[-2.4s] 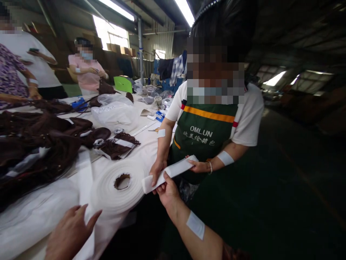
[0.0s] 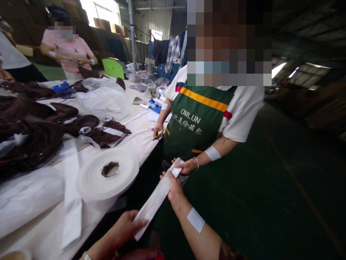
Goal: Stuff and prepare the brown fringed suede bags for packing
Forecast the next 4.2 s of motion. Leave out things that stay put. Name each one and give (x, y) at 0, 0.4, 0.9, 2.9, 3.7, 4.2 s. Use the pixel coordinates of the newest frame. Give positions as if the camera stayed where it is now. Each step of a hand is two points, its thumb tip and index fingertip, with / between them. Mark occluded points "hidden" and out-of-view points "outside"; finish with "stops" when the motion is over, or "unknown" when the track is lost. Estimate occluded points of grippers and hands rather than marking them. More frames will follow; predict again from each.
folded white foam strip: (158, 198) (155, 202) (145, 201) outside hidden hidden
left hand: (149, 220)/(142, 224) (146, 226)/(139, 230) (132, 243)/(127, 238) outside unknown
right hand: (168, 171)/(169, 171) (165, 175)/(166, 175) (147, 179)/(150, 178) outside unknown

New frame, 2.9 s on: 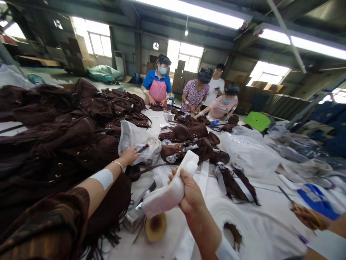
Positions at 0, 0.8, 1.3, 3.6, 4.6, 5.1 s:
folded white foam strip: (172, 191) (140, 160) (138, 156) (146, 151) (153, 149) (156, 149)
brown bag strap: (142, 149) (135, 152) (130, 153) hidden (159, 141) hidden
left hand: (141, 155)/(138, 151) (131, 155)/(134, 157) (128, 165)/(128, 156) (131, 162)/(135, 160) (142, 158)/(141, 158) (142, 159)/(142, 160)
right hand: (180, 168)/(179, 169) (142, 145)/(140, 148) (143, 143)/(141, 142) (157, 140)/(159, 138) (162, 137)/(162, 136) unknown

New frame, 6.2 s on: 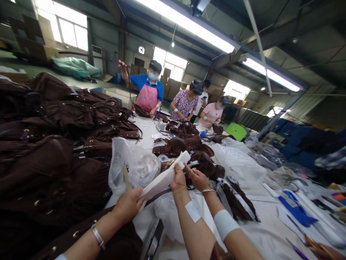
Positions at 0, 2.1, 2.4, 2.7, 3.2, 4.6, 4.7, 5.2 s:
folded white foam strip: (164, 178) outside outside hidden hidden hidden hidden hidden
left hand: (144, 196)/(143, 198) outside unknown
right hand: (176, 163)/(175, 161) outside outside unknown

